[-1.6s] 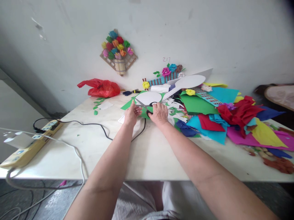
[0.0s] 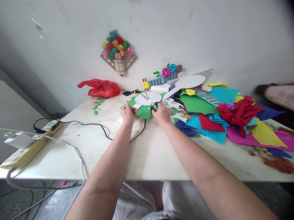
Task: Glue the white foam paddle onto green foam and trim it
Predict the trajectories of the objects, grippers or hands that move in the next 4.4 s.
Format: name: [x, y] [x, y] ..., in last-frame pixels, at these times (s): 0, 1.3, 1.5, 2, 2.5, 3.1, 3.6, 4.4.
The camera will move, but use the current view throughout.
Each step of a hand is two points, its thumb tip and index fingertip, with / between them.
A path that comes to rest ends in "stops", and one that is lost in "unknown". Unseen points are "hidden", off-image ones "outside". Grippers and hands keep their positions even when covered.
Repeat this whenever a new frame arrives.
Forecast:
black-handled scissors: [151, 103] [162, 103] [164, 102] [164, 101] [160, 103] [149, 107] [155, 114] [150, 111]
left hand: [127, 100]/[132, 108] [137, 110]/[136, 107] [133, 111]/[133, 109] [124, 100]/[133, 104] [142, 106]/[141, 106] [133, 107]/[135, 105] stops
right hand: [151, 109]/[156, 107] [154, 104]/[157, 106] [157, 103]/[160, 105] [156, 104]/[159, 104] [151, 106]/[154, 105] [148, 109]/[151, 115] [153, 114]/[160, 120] [148, 111]/[156, 118]

